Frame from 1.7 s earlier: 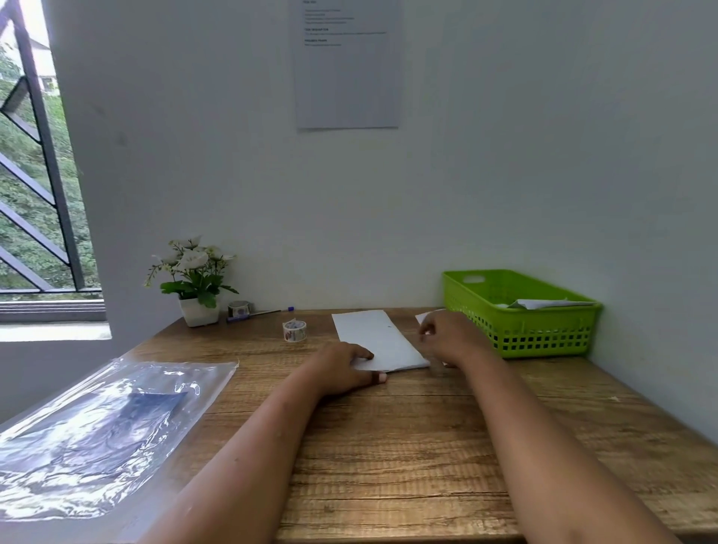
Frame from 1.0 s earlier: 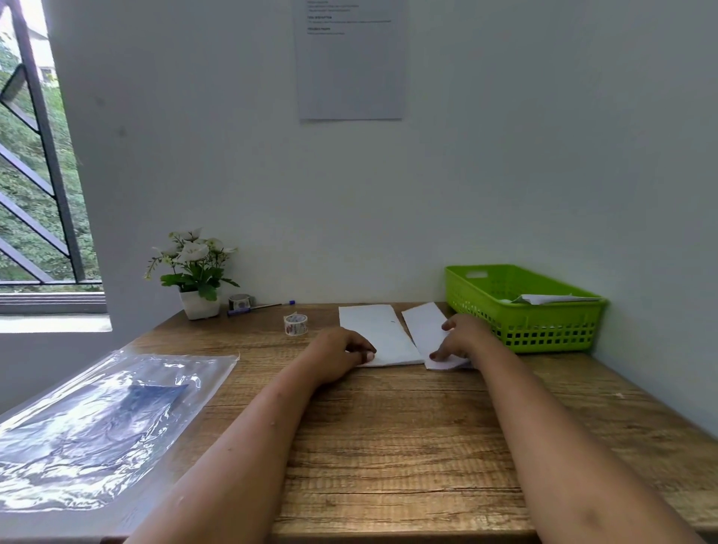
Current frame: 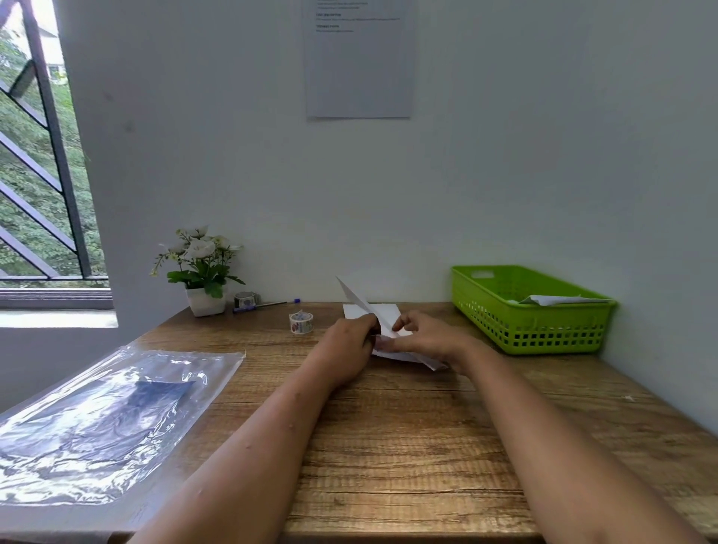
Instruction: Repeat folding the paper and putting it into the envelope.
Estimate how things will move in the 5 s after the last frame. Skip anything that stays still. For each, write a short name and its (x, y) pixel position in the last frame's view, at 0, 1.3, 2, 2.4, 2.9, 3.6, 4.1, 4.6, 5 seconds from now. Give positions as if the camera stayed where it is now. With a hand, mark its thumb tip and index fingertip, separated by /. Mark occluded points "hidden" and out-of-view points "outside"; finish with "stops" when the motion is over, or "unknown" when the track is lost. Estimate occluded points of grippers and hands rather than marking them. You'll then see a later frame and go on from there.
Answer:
white envelope: (385, 320) (357, 331) (366, 313) (371, 311) (373, 306) (374, 308) (367, 308) (363, 309) (374, 310)
folded white paper: (385, 326) (358, 304) (399, 320) (395, 320) (388, 311) (370, 327) (363, 325) (368, 317) (370, 318)
left hand: (370, 334)/(377, 332) (333, 327)/(350, 322) (341, 327)/(351, 314) (352, 331)/(355, 306) (366, 326)/(375, 312) (363, 334)/(371, 338) (351, 331)/(367, 332) (343, 323)/(360, 313) (348, 322)/(363, 314)
right hand: (377, 347)/(390, 333) (398, 310)/(373, 291) (447, 307)/(408, 306) (448, 299)/(417, 298) (428, 290)/(411, 280) (399, 323)/(396, 308) (382, 326)/(372, 314) (388, 297)/(378, 292) (409, 294)/(398, 292)

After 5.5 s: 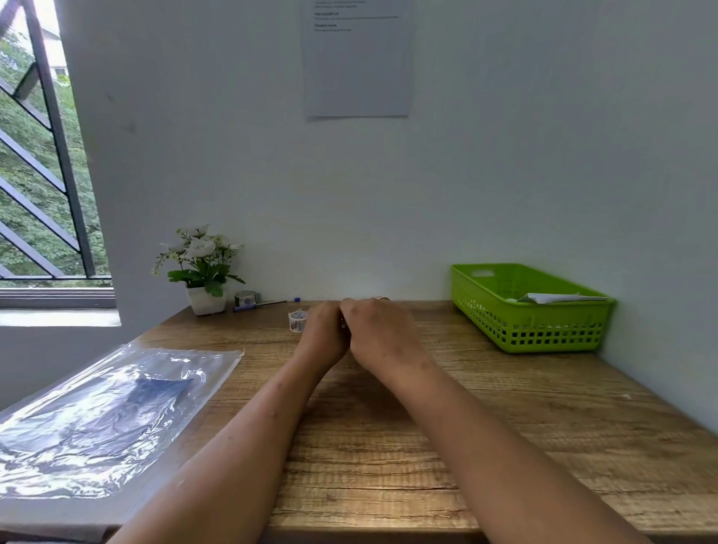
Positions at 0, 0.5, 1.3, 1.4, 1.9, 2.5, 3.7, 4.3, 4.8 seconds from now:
white envelope: (368, 311) (365, 314) (366, 317) (367, 316) (370, 322) (387, 331) (398, 323) (365, 314) (367, 311)
left hand: (341, 317)/(350, 325) (354, 322)/(365, 307) (362, 323)/(369, 305) (361, 323)/(367, 304) (377, 326)/(381, 308) (395, 339)/(402, 319) (366, 351)/(375, 346) (364, 324)/(371, 318) (364, 314)/(373, 307)
right hand: (364, 316)/(350, 308) (389, 314)/(367, 314) (369, 322)/(374, 318) (371, 323)/(374, 320) (372, 319)/(370, 320) (386, 327)/(391, 309) (384, 354)/(377, 347) (386, 316)/(377, 315) (385, 305)/(379, 313)

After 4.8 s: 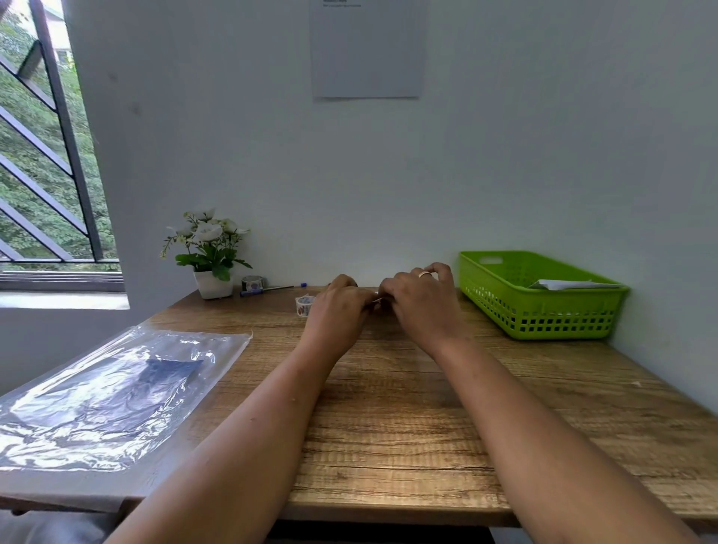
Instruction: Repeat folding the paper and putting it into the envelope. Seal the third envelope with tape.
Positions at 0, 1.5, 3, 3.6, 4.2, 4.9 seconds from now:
white envelope: (376, 296) (382, 262) (407, 327) (395, 329) (391, 323) (391, 323)
small tape roll: (305, 305) (305, 305) (305, 305) (305, 305) (314, 304) (378, 306)
left hand: (372, 299)/(381, 292) (312, 275)/(305, 263) (374, 330)/(376, 319) (357, 334)/(341, 323) (313, 306)/(309, 303) (383, 313)/(375, 316)
right hand: (393, 290)/(387, 298) (451, 267)/(478, 259) (377, 339)/(378, 322) (427, 321)/(445, 313) (407, 321)/(409, 315) (389, 299)/(387, 297)

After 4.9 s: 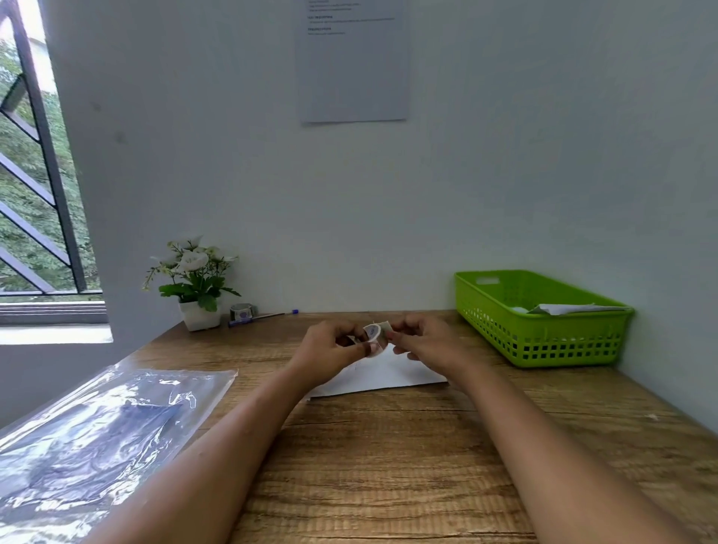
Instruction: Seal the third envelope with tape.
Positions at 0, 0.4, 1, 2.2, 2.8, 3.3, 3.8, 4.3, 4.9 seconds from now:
small tape roll: (371, 339) (344, 335) (304, 337) stops
small yellowish piece of tape: (384, 328) (398, 322) (404, 323) (382, 321) (379, 340) (437, 337) (431, 342) (427, 348) (427, 349)
left hand: (377, 344)/(368, 348) (343, 335)/(340, 334) (310, 337)/(305, 325) (368, 325)/(371, 307) (376, 350)/(376, 306) (393, 344)/(394, 326) (416, 356)/(418, 335) (414, 356)/(420, 341) (420, 353)/(418, 341)
right hand: (383, 329)/(381, 327) (405, 321)/(408, 319) (413, 325)/(409, 321) (390, 323)/(385, 312) (375, 341)/(379, 336) (438, 337)/(446, 339) (428, 332)/(444, 343) (440, 339)/(454, 337) (445, 339)/(452, 332)

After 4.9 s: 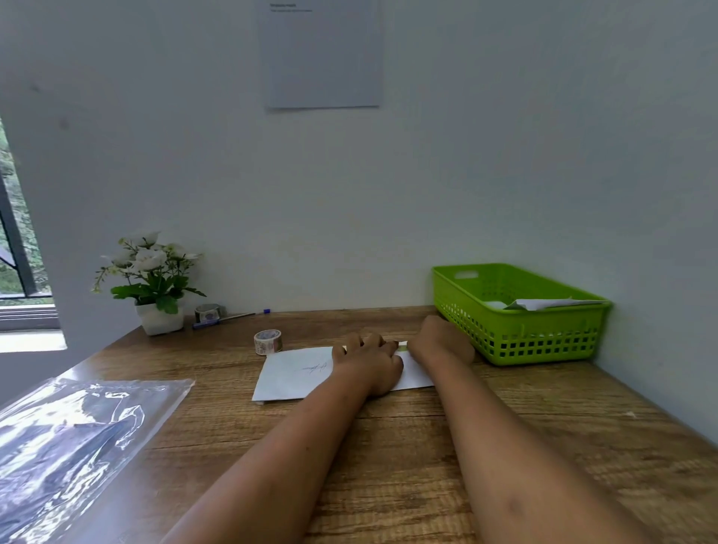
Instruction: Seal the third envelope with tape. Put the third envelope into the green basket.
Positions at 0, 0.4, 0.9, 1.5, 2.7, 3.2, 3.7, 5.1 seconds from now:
white envelope: (346, 371) (346, 371) (346, 371) (346, 371) (346, 371) (348, 371) (332, 293) (516, 227)
small yellowish piece of tape: (403, 348) (403, 348) (403, 348) (403, 348) (403, 348) (404, 346) (377, 245) (468, 278)
left hand: (394, 353)/(393, 340) (394, 353)/(389, 340) (392, 353)/(391, 337) (393, 354)/(388, 341) (327, 353)/(309, 338) (279, 352)/(281, 336) (298, 333)/(287, 295) (517, 295)/(515, 298)
right hand: (421, 338)/(429, 329) (418, 338)/(427, 330) (410, 341)/(427, 333) (425, 342)/(420, 335) (395, 367)/(409, 331) (393, 366)/(419, 322) (363, 297)/(383, 305) (547, 285)/(563, 281)

